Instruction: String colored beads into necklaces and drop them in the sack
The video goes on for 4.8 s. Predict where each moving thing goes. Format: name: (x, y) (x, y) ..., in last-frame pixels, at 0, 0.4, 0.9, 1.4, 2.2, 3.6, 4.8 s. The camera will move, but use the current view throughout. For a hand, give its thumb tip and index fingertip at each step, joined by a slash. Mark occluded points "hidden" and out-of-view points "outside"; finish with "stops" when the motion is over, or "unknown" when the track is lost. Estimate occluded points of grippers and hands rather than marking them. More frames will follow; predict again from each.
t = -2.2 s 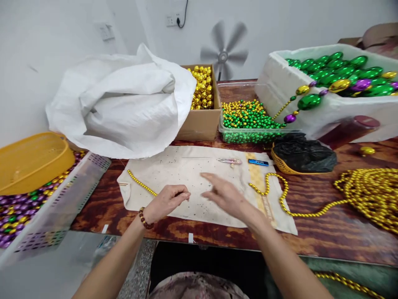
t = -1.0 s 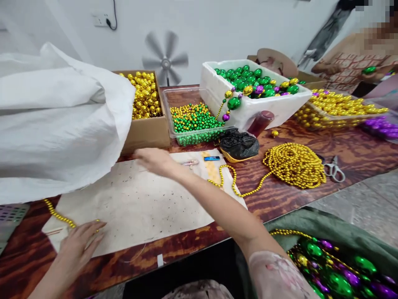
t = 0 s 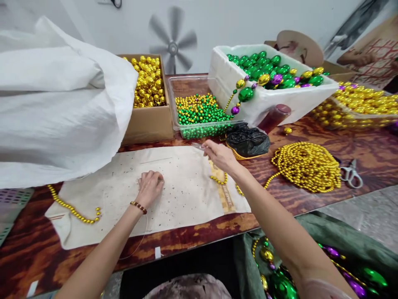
pink thread snips: (201, 148) (191, 172) (181, 175) (167, 203) (146, 211) (191, 167) (191, 167)
thin beading thread: (141, 241) (144, 225) (130, 239) (109, 260) (113, 261) (125, 256) (103, 254)
left hand: (162, 181)/(163, 182) (160, 181)/(162, 183) (161, 181)/(161, 184) (150, 176)/(147, 176) (144, 178)/(140, 178) (84, 297)/outside (148, 198)/(153, 200)
right hand: (204, 147)/(201, 149) (193, 173)/(193, 173) (185, 176)/(185, 176) (167, 206)/(171, 209) (139, 209)/(141, 213) (140, 196)/(137, 200) (150, 189)/(150, 192)

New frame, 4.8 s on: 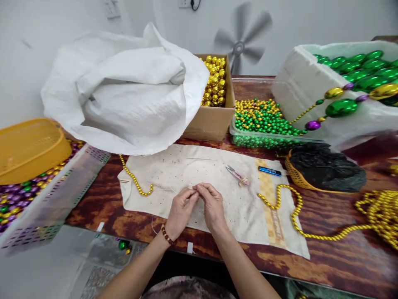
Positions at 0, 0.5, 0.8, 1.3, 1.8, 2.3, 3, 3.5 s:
long beading needle: (200, 159) (200, 159) (200, 159) (201, 166) (201, 176) (202, 189) (197, 201) (196, 202)
thin beading thread: (155, 228) (163, 235) (165, 233) (170, 232) (166, 235) (176, 231) (146, 227) (146, 227)
left hand: (197, 194)/(199, 197) (123, 204)/(121, 196) (169, 179)/(169, 173) (211, 159)/(211, 160) (211, 146)/(213, 147) (201, 192)/(204, 187) (195, 203)/(201, 198) (195, 204)/(202, 199)
right hand: (200, 186)/(199, 188) (219, 180)/(219, 185) (223, 183)/(221, 189) (220, 187)/(219, 195) (221, 186)/(219, 192) (209, 192)/(207, 198) (199, 200)/(198, 209) (200, 199)/(199, 210)

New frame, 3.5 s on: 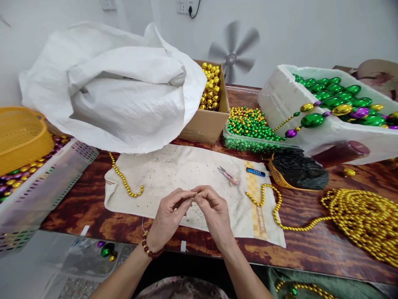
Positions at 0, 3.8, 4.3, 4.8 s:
long beading needle: (192, 199) hidden (154, 209) (161, 207)
small round green bead: hidden hidden (101, 189) (123, 186)
left hand: (191, 201)/(198, 196) outside (92, 188)/(105, 182) (119, 187)/(127, 179)

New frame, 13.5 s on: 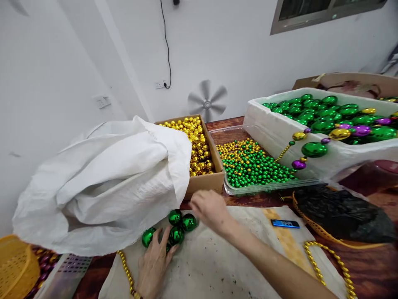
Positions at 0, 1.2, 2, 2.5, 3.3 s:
large green oval bead: (177, 235) (184, 247) stops
left hand: (170, 243)/(169, 226) (183, 165)/(185, 166) (196, 173)/(196, 166) (199, 174)/(197, 174) (195, 203)/(194, 193)
right hand: (189, 201)/(191, 202) (192, 174)/(193, 170) (198, 172)/(198, 168) (195, 164)/(197, 161) (205, 207)/(194, 196)

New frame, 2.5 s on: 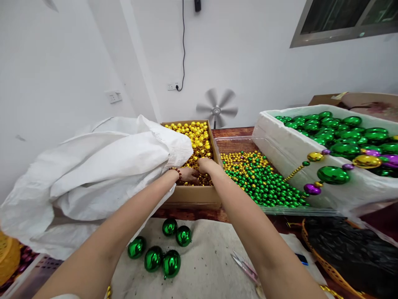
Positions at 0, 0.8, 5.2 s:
handful of gold oval beads: hidden (183, 210) (182, 226)
gold oval beads: hidden (202, 221) (206, 249)
left hand: (199, 183)/(197, 182) (188, 219)/(189, 207) outside
right hand: (196, 171)/(198, 168) (200, 223)/(190, 208) (207, 275)/(205, 263)

